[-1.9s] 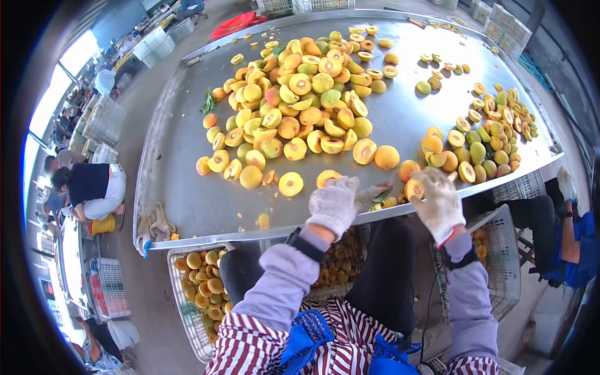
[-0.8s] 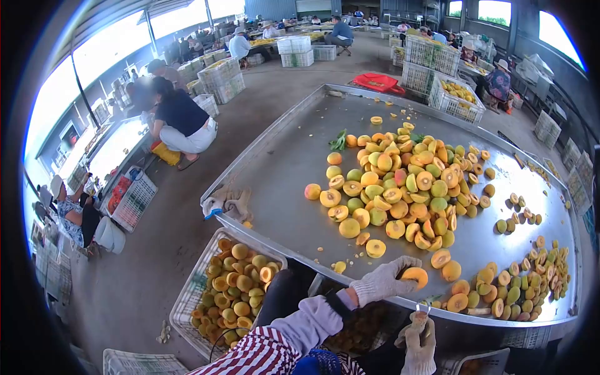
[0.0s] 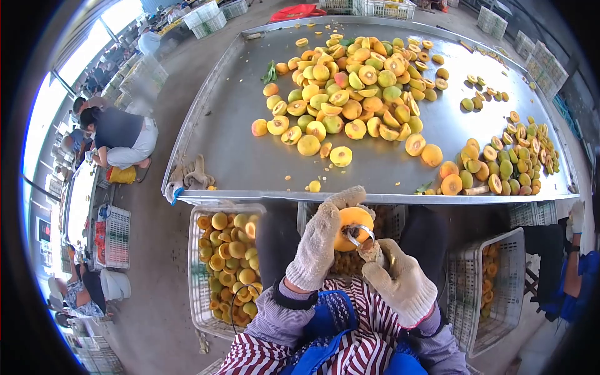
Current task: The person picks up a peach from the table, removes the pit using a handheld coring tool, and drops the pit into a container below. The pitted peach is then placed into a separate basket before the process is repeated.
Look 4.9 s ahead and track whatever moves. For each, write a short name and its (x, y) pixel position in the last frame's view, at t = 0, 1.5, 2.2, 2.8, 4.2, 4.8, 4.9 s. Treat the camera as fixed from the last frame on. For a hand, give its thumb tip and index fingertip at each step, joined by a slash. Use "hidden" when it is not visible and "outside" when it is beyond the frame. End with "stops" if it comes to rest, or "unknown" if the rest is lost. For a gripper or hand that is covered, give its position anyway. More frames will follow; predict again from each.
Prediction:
metal loop coring tool: (364, 243) (370, 262) (387, 285) (384, 274) (376, 235) (382, 244) (384, 240)
orange peach half: (352, 228) (370, 247) (371, 241) (373, 236) hidden hidden hidden
yellow peach half with red blush: (341, 157) (341, 157) (341, 157) (341, 157) (362, 207) (385, 220) (385, 220)
left hand: (327, 206)/(358, 195) (362, 259)/(369, 215) (406, 257)/(409, 248) (366, 194)/(393, 208) (348, 175)/(369, 174) (397, 194)/(402, 192) (374, 184)/(405, 181)
right hand: (368, 266)/(373, 247) (367, 281)/(369, 279) (394, 288)/(383, 312) (391, 290)/(380, 310) (369, 250)/(382, 245) (374, 262)/(372, 267) (378, 259)/(373, 262)

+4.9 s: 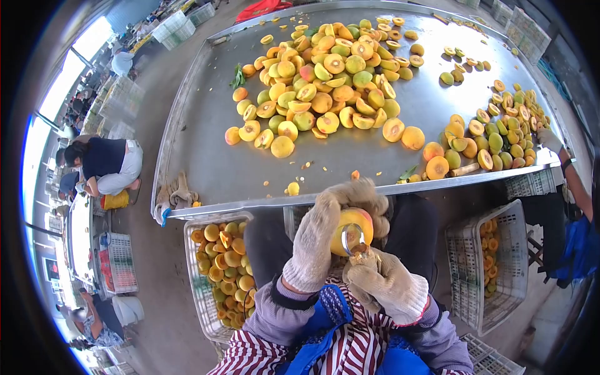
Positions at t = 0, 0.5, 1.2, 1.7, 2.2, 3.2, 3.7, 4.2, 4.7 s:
metal loop coring tool: (357, 247) (357, 249) (364, 255) (377, 252) (362, 251) (372, 267) (373, 276) (361, 233) (358, 193)
yellow peach half with red blush: (352, 231) (336, 219) (356, 228) (355, 231) (354, 234) (364, 233) (370, 233) hidden hidden
left hand: (324, 203)/(369, 186) (328, 211)/(336, 186) (354, 233)/(358, 198) (368, 242)/(373, 205) (341, 212)/(364, 203) (380, 230)/(387, 222) (378, 201)/(398, 213) (231, 220)/(223, 207) (243, 123)/(228, 125)
right hand: (349, 271)/(347, 272) (349, 269)/(354, 264) (350, 273)/(350, 278) (372, 260)/(366, 285) (350, 269)/(352, 275) (370, 277)/(366, 299) (378, 291)/(377, 310) (359, 248)/(367, 249) (353, 207)/(362, 199)

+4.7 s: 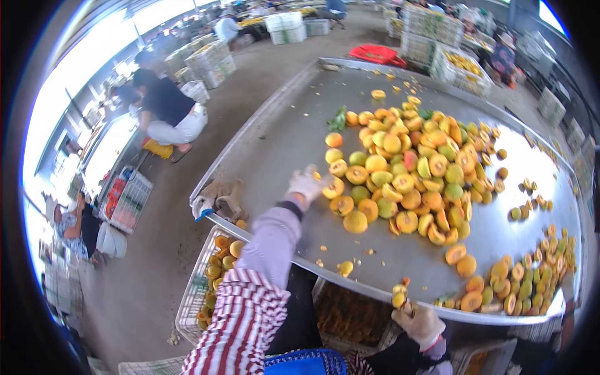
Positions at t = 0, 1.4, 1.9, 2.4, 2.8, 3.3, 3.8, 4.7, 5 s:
metal loop coring tool: (404, 304) hidden hidden hidden (380, 361) (375, 369) (374, 360) (380, 360) (381, 367)
orange peach half with pink blush: (315, 177) hidden hidden hidden (344, 341) (360, 347) hidden hidden hidden
large pale yellow peach half: (333, 187) (333, 187) (333, 187) (333, 187) (333, 187) (333, 187) (333, 187) (375, 341) (378, 350)

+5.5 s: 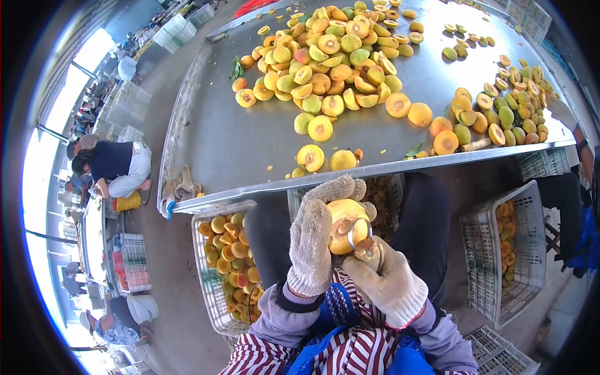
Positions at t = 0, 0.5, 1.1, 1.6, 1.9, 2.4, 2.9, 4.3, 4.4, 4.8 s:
metal loop coring tool: (364, 244) (368, 245) (364, 241) (354, 237) (338, 244) (345, 236) hidden (357, 221) (356, 222) (361, 207)
large pale yellow peach half: (347, 225) (365, 220) (350, 219) (348, 204) (327, 204) (339, 205) hidden (240, 214) hidden hidden
yellow peach half: (310, 157) (310, 157) (310, 157) (310, 157) (310, 157) (310, 157) (310, 157) (310, 157) (310, 157) (326, 153)
left hand: (317, 210)/(346, 183) (355, 209)/(365, 191) (309, 204)/(348, 173) (325, 193)/(345, 175) (276, 176)/(330, 158) (317, 197)/(332, 172) (337, 262)/(358, 218) (222, 198)/(240, 194) (232, 217)/(222, 206) (329, 156)/(315, 144)
right hand: (342, 266)/(348, 255) (348, 262)/(348, 263) (342, 261)/(347, 246) (328, 259)/(330, 270) (313, 267)/(323, 261) (315, 255)/(318, 259) (339, 285)/(344, 311) (353, 243)/(349, 260) (345, 240)/(353, 247) (345, 224)/(352, 221)

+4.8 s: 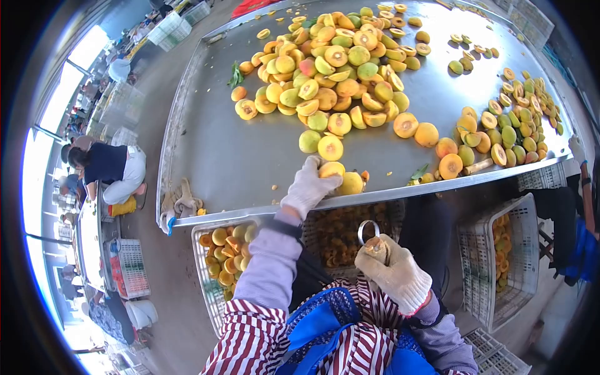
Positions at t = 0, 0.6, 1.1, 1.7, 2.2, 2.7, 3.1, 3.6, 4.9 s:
metal loop coring tool: (373, 242) (360, 254) (368, 279) (358, 291) (360, 250) (373, 249) (370, 254) (375, 270) (371, 268)
yellow peach half: (331, 172) (354, 234) (377, 261) (356, 262) hidden hidden hidden hidden hidden
yellow peach half: (330, 148) (330, 148) (330, 148) (330, 148) (330, 148) (379, 206) (373, 243) (399, 265) (367, 259)
left hand: (337, 181)/(322, 165) (335, 217)/(358, 207) (370, 250)/(383, 235) (338, 216)/(376, 230) (319, 181)/(309, 165) (372, 219)/(374, 186) (343, 222)/(371, 204) (376, 242)/(391, 225) (339, 237)/(357, 207)
right hand: (359, 260)/(364, 254) (346, 269)/(357, 258) (354, 301)/(360, 307) (363, 312)/(359, 319) (352, 274)/(363, 257) (363, 263)/(375, 253) (357, 271)/(370, 262) (359, 292)/(361, 294) (358, 287)/(364, 274)

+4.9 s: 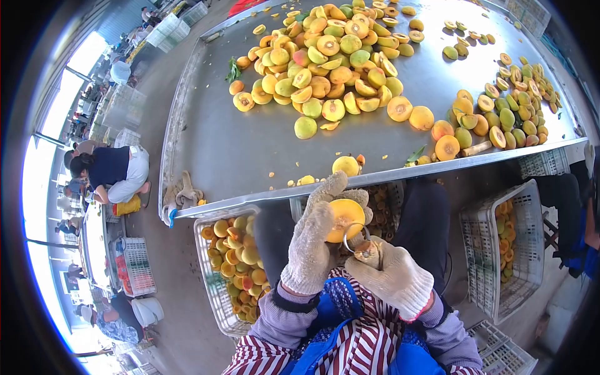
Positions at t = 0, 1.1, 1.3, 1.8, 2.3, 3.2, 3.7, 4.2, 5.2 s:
metal loop coring tool: (363, 247) hidden hidden (364, 260) (362, 256) (329, 240) hidden hidden (323, 256)
yellow peach half: (344, 220) hidden hidden (358, 248) hidden hidden hidden hidden hidden
golden peach half: (345, 167) (345, 167) (345, 167) (345, 167) (345, 167) (330, 182) (316, 195) (310, 215) (311, 235)
left hand: (322, 206)/(345, 182) (385, 284)/(393, 244) (384, 274)/(397, 251) (360, 216)/(387, 215) (262, 215)/(257, 201) (324, 170)/(314, 152) (294, 194)/(316, 175) (299, 239)/(291, 222) (277, 234)/(302, 208)
right hand: (348, 265)/(357, 253) (368, 303)/(373, 311) (370, 292)/(371, 302) (372, 270)/(365, 291) (357, 275)/(362, 286) (321, 255)/(322, 245) (325, 255)/(323, 244) (301, 239)/(299, 232) (308, 278)/(321, 262)

